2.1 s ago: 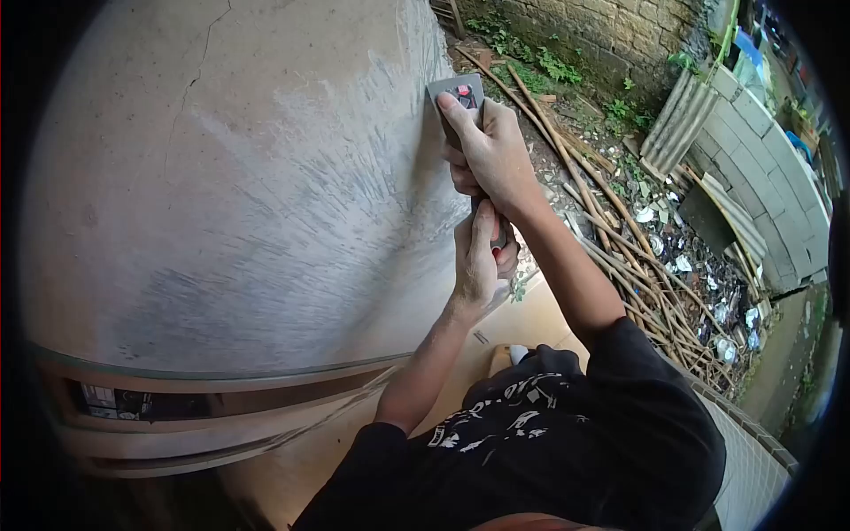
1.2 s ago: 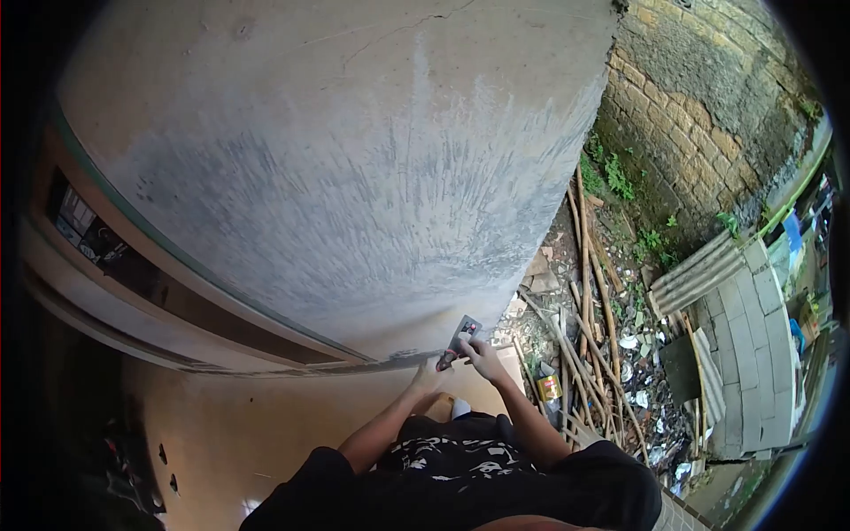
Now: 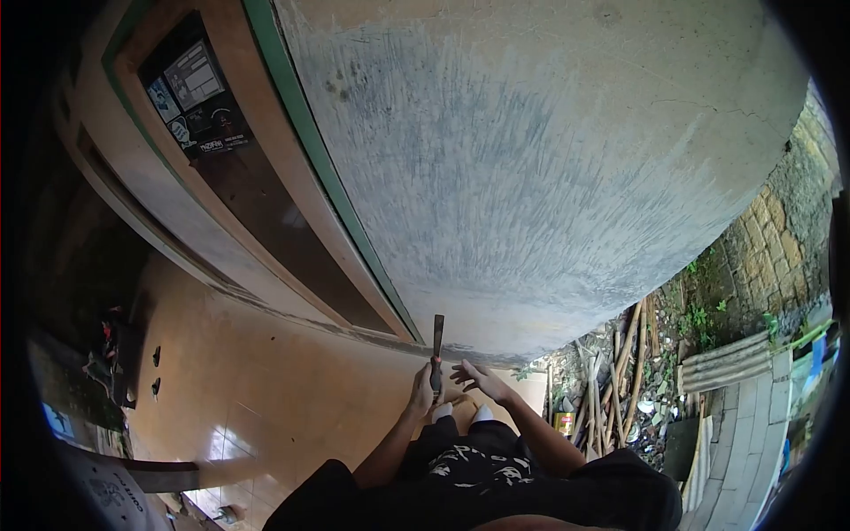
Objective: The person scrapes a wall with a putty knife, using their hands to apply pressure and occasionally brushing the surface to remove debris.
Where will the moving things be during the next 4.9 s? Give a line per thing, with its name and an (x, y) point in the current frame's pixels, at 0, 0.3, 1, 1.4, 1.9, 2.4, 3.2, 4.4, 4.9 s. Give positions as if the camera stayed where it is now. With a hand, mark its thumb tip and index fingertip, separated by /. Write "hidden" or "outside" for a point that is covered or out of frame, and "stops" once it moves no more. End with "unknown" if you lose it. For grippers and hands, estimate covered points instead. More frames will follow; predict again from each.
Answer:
putty knife with red and black handle: (437, 358) (443, 341) (447, 203) (446, 173) (436, 163) (454, 158) (452, 128) (435, 131) (431, 142)
left hand: (429, 364)/(443, 368) (434, 348)/(460, 366) (429, 186)/(464, 215) (432, 202)/(468, 182) (442, 185)/(431, 160) (536, 185)/(474, 131) (532, 139)/(480, 116) (513, 135)/(458, 119) (505, 145)/(453, 124)
right hand: (466, 361)/(454, 370) (439, 350)/(433, 349) (457, 209)/(429, 216) (446, 180)/(427, 201) (458, 153)/(422, 188) (466, 153)/(428, 180) (474, 145)/(427, 175) (457, 145)/(415, 181) (451, 148)/(411, 186)

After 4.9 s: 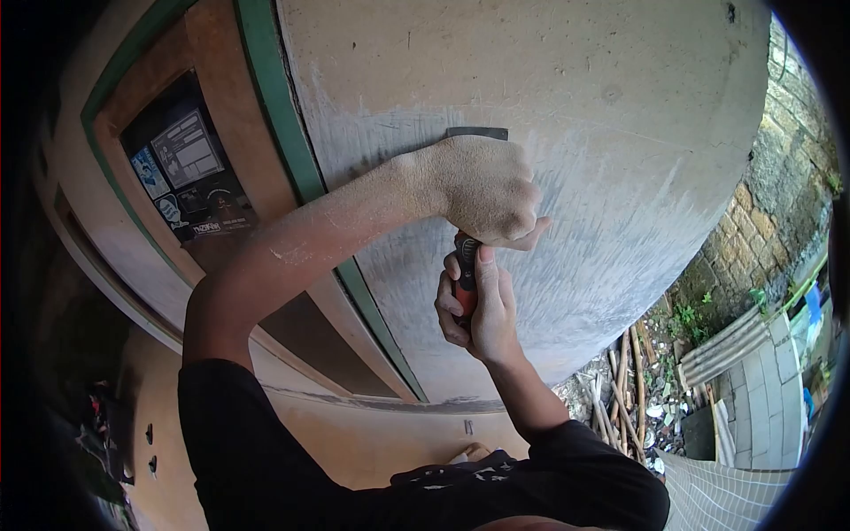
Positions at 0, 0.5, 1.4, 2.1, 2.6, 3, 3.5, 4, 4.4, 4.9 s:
putty knife with red and black handle: (470, 228) (535, 220) (541, 162) (525, 155) (498, 162) (485, 171) (473, 183) (534, 256) (541, 278) (529, 257)
left hand: (535, 224)/(486, 209) (566, 220)/(522, 207) (604, 211)/(552, 153) (596, 210)/(536, 152) (565, 213)/(499, 149) (551, 226)/(489, 165) (541, 237)/(482, 171) (569, 302)/(538, 255) (599, 301)/(556, 264) (583, 285)/(557, 257)
right hand: (495, 234)/(454, 271) (534, 259)/(541, 236) (576, 191)/(580, 158) (564, 193)/(577, 151) (529, 178)/(539, 149) (512, 206)/(519, 161) (507, 214)/(511, 176) (538, 301)/(552, 274) (539, 306)/(522, 314) (541, 275)/(507, 292)

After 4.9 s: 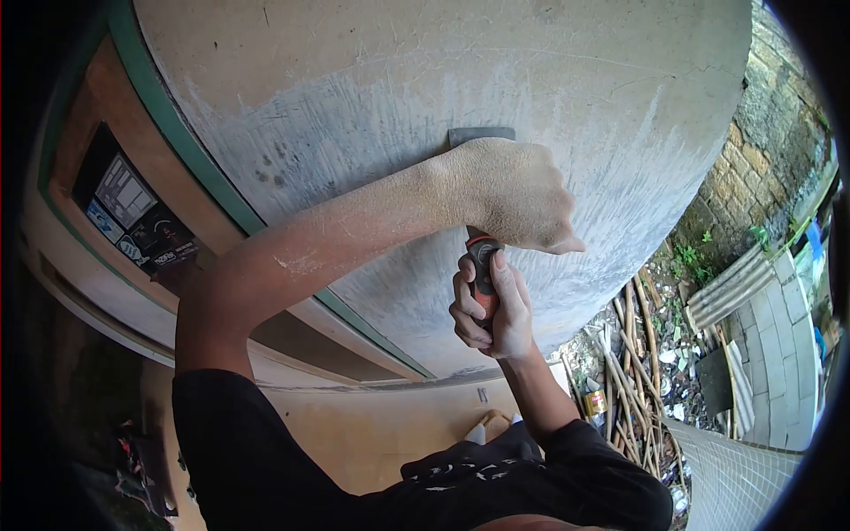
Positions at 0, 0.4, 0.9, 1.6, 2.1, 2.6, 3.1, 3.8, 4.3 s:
putty knife with red and black handle: (483, 231) (480, 223) (489, 216) (477, 215) (466, 239) (449, 222) (453, 284) (537, 290) (533, 305)
left hand: (557, 256)/(521, 225) (563, 245)/(517, 215) (576, 241)/(532, 210) (558, 228)/(534, 199) (555, 251)/(500, 228) (544, 231)/(479, 204) (508, 283)/(466, 279) (528, 358)/(531, 313) (532, 332)/(541, 354)
right hand: (500, 251)/(461, 277) (497, 245)/(459, 276) (507, 237)/(473, 272) (493, 238)/(465, 283) (480, 254)/(455, 294) (464, 233)/(446, 282) (468, 307)/(467, 340) (541, 300)/(526, 298) (543, 232)/(528, 245)

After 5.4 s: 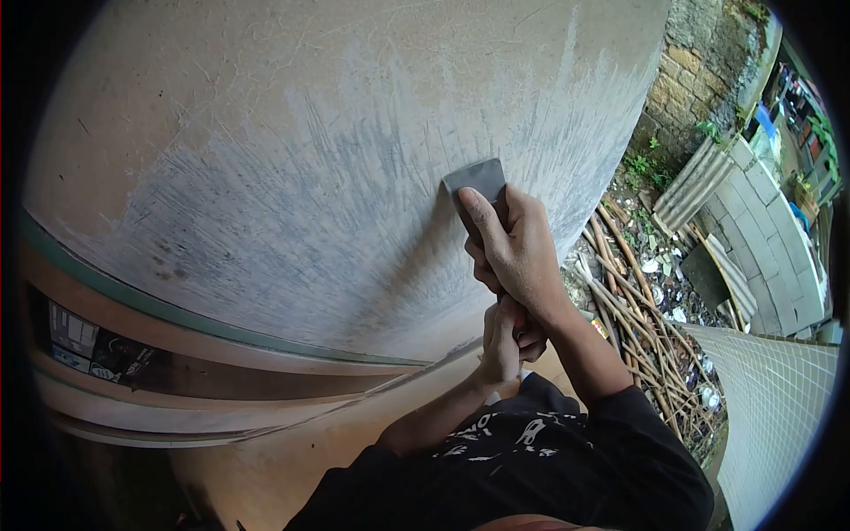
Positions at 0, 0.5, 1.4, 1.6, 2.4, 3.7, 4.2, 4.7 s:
putty knife with red and black handle: (499, 263) (499, 250) (488, 272) (483, 250) (537, 258) (545, 215) (545, 254) (540, 217)
left hand: (500, 292)/(525, 319) (500, 283)/(525, 315) (487, 296)/(510, 331) (489, 283)/(510, 315) (531, 278)/(551, 309) (524, 247)/(562, 278) (528, 273)/(563, 297) (516, 238)/(560, 268)
right hand: (468, 188)/(488, 227) (459, 184)/(483, 224) (447, 199)/(464, 238) (438, 177)/(458, 219) (517, 178)/(523, 215) (525, 139)/(528, 173) (520, 182)/(526, 209) (513, 132)/(524, 167)

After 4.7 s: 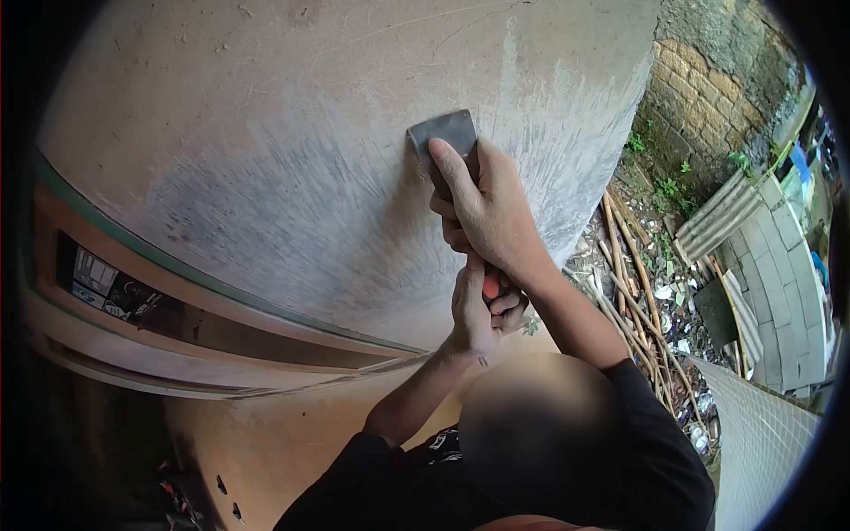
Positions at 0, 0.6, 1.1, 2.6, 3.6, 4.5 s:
putty knife with red and black handle: (473, 226) (524, 257) (546, 232) (623, 201) (616, 192) (617, 177)
left hand: (458, 243)/(501, 278) (515, 288)/(532, 319) (529, 247)/(551, 293) (659, 204)/(633, 191) (651, 190)/(649, 182) (656, 179)/(648, 170)
right hand: (438, 147)/(454, 179) (533, 207)/(516, 222) (539, 172)/(543, 203) (638, 214)/(617, 225) (631, 209)/(610, 215) (628, 195)/(611, 209)

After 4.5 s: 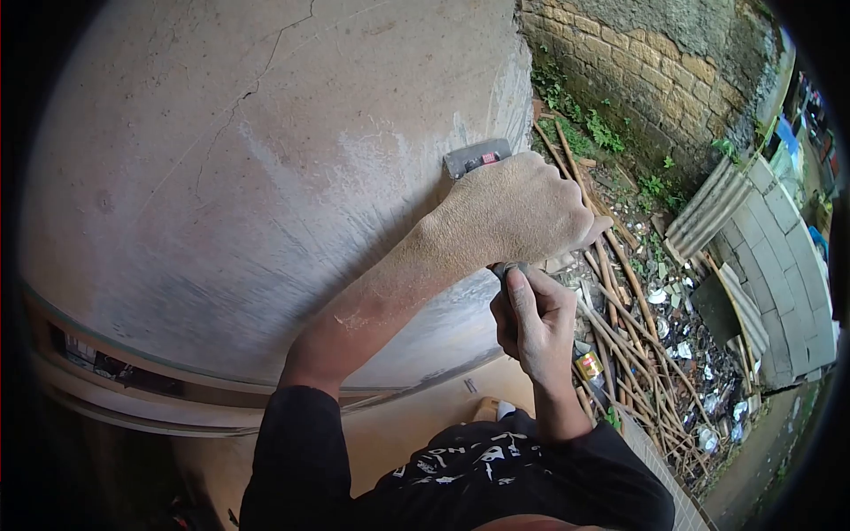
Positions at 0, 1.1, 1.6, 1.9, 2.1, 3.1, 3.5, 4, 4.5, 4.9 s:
putty knife with red and black handle: (501, 244) (502, 233) (503, 242) (515, 222) (534, 256) (494, 266) (496, 251) (486, 268) (500, 249) (501, 230)
left hand: (566, 234)/(553, 223) (568, 224)/(586, 203) (569, 226)/(580, 204) (598, 206)/(556, 197) (614, 244)/(558, 245) (556, 232)/(508, 222) (561, 223)/(523, 208) (553, 236)/(533, 227) (566, 222)/(540, 214) (583, 225)/(528, 201)
right hand: (513, 271)/(492, 290) (518, 262)/(495, 277) (516, 273)/(492, 285) (535, 249)/(512, 261) (558, 290)/(539, 313) (509, 302)/(483, 278) (505, 282)/(488, 291) (494, 303)/(470, 287) (518, 289)/(487, 266) (509, 273)/(481, 254)

